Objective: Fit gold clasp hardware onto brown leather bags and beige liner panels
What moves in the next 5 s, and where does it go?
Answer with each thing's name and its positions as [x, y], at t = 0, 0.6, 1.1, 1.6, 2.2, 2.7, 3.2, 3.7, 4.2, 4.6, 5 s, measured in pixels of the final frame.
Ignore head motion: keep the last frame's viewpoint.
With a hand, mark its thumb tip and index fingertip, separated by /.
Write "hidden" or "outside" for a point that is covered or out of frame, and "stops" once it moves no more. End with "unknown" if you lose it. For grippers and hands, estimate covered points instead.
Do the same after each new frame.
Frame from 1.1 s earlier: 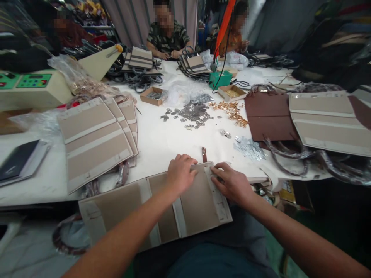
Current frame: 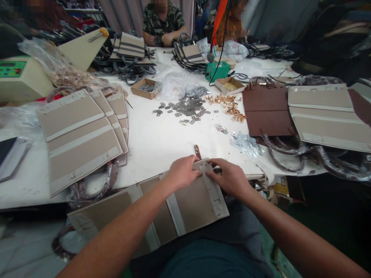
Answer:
beige-lined bag panel with handles: [157, 212] [165, 211] [164, 211] [164, 212] [163, 215] [162, 206] [159, 199] [159, 202] [156, 207] [160, 216] [160, 217]
small bluish metal plate: hidden hidden hidden hidden hidden hidden hidden [235, 134] [233, 136] [198, 165] [198, 167]
thin black hand tool: [217, 170] [213, 161] [213, 160] [211, 162] [211, 174] [208, 174] [239, 132] [240, 133] [248, 130] [211, 159] [210, 161]
left hand: [201, 173]/[199, 164] [200, 172]/[197, 167] [199, 172]/[200, 163] [198, 170]/[199, 168] [199, 182]/[199, 167] [197, 180]/[198, 166] [194, 179]/[197, 165] [195, 180]/[197, 165] [196, 181]/[197, 166] [198, 184]/[197, 167] [198, 184]/[196, 167]
right hand: [210, 172]/[207, 162] [210, 167]/[202, 161] [208, 165]/[202, 161] [207, 164]/[205, 163] [207, 172]/[202, 165] [205, 173]/[200, 164] [231, 138]/[231, 133] [236, 137]/[237, 134] [237, 135]/[238, 137] [202, 166]/[201, 163] [202, 166]/[200, 166]

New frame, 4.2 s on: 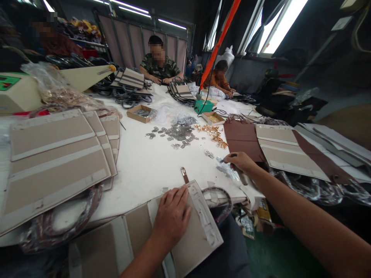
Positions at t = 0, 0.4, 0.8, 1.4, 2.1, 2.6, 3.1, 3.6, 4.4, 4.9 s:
beige-lined bag panel with handles: [145, 239] [148, 251] [148, 253] [149, 250] [149, 238] [147, 235] [146, 238] [151, 244] [155, 239] [155, 237]
small bluish metal plate: [220, 161] [191, 188] [190, 190] [191, 189] hidden hidden hidden hidden hidden hidden
small dark metal backing washer: hidden hidden hidden hidden hidden [207, 151] [211, 145] [204, 209] stops
thin black hand tool: [232, 156] [203, 182] [202, 184] [199, 185] [214, 153] [211, 155] [219, 143] [217, 203] [214, 220] [215, 218]
left hand: [188, 205]/[190, 189] [191, 208]/[190, 190] [191, 209]/[189, 190] [191, 200]/[193, 189] [189, 192]/[191, 188] [188, 193]/[191, 188] [189, 192]/[191, 189] [192, 193]/[194, 192] [200, 205]/[195, 192] [200, 205]/[196, 191]
right hand: [223, 160]/[225, 162] [195, 189]/[193, 186] [194, 189]/[193, 190] [195, 189]/[194, 190] [210, 157]/[209, 154] [209, 150]/[207, 150] [214, 146]/[213, 147] [208, 210]/[207, 211] [208, 215]/[205, 216] [209, 214]/[207, 215]

